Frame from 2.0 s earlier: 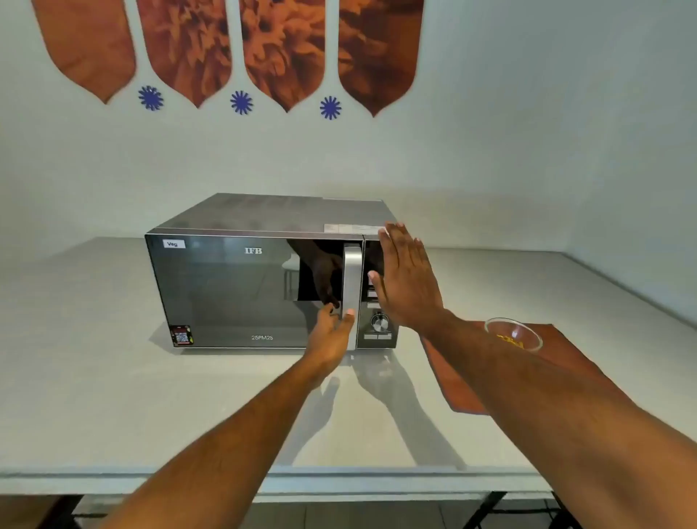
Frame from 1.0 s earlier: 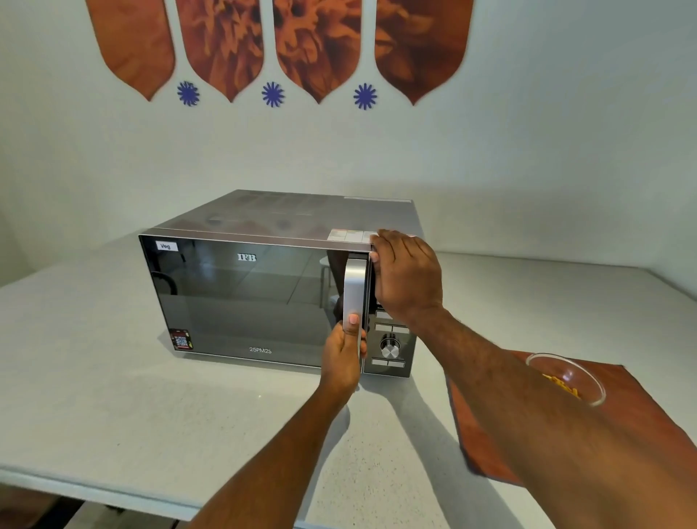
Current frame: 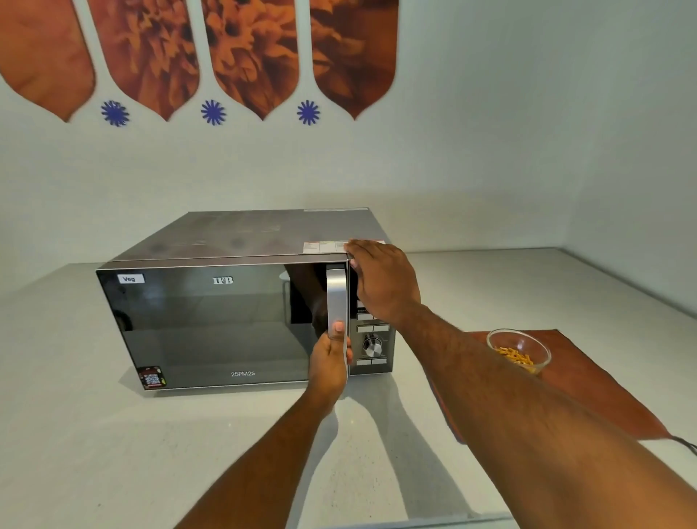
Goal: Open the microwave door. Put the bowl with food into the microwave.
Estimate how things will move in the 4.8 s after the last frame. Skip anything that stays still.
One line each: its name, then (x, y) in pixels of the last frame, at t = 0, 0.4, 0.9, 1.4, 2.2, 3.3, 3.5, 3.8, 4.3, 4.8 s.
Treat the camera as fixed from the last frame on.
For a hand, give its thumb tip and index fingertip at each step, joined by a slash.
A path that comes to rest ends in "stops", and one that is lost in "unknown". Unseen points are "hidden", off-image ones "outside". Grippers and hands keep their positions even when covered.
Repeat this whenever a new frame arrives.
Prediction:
microwave door with silver handle: (231, 325) (223, 342) (188, 381) (125, 394) (67, 428) (15, 433) (15, 444) outside stops
left hand: (340, 325)/(352, 345) (326, 365)/(339, 389) (235, 495)/(268, 466) (202, 460)/(92, 404) (53, 527)/outside outside (14, 494)/outside (257, 394)/(165, 344) (480, 335)/(429, 292) (510, 331)/(481, 308)
right hand: (356, 273)/(352, 242) (352, 280)/(350, 244) (349, 294)/(359, 247) (354, 305)/(360, 252) (358, 306)/(362, 259) (351, 301)/(358, 249) (357, 308)/(361, 251) (403, 305)/(405, 253) (504, 316)/(507, 284) (530, 331)/(535, 315)

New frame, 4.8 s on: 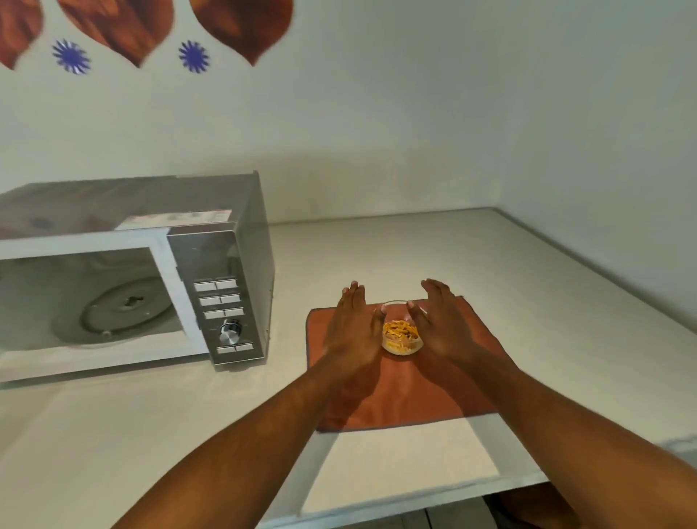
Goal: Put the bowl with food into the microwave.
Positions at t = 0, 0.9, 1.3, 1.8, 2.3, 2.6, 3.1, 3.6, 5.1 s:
small glass bowl of yellow food: (400, 330) (399, 325) (381, 337) (282, 373) (128, 374) (88, 347) (104, 301) (108, 292) (129, 289)
left hand: (381, 306)/(360, 282) (374, 311)/(385, 308) (353, 316)/(365, 311) (240, 352)/(262, 340) (71, 363)/(99, 348) (36, 335)/(62, 323) (55, 298)/(78, 298) (70, 295)/(72, 288) (52, 317)/(61, 300)
right hand: (411, 303)/(424, 285) (423, 307)/(407, 306) (406, 319)/(388, 316) (311, 340)/(290, 339) (164, 335)/(146, 334) (123, 314)/(104, 314) (129, 280)/(118, 272) (127, 274)/(125, 277) (125, 293)/(137, 274)

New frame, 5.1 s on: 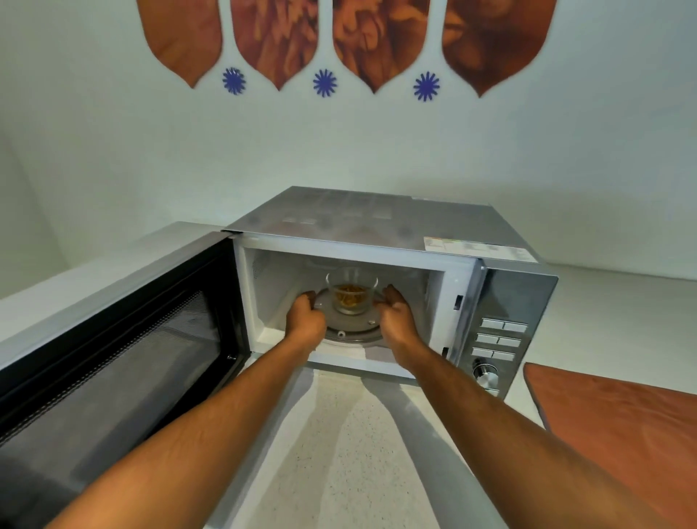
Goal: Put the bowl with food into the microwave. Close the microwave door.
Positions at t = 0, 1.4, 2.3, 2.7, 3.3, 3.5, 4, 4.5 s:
microwave door with silver handle: (109, 387) (128, 395) (222, 407) (304, 381) (338, 339) (340, 328) stops
left hand: (315, 310)/(317, 295) outside (132, 471)/(173, 478) (387, 397)/(419, 450) (483, 300)/(478, 336) (485, 287)/(482, 326) (489, 279)/(462, 315) (485, 287)/(467, 322)
right hand: (376, 303)/(379, 286) (516, 320)/(511, 273) (511, 335)/(510, 270) (515, 325)/(510, 264) (515, 304)/(504, 259) (507, 298)/(502, 256) (506, 292)/(501, 255) (513, 306)/(511, 248)

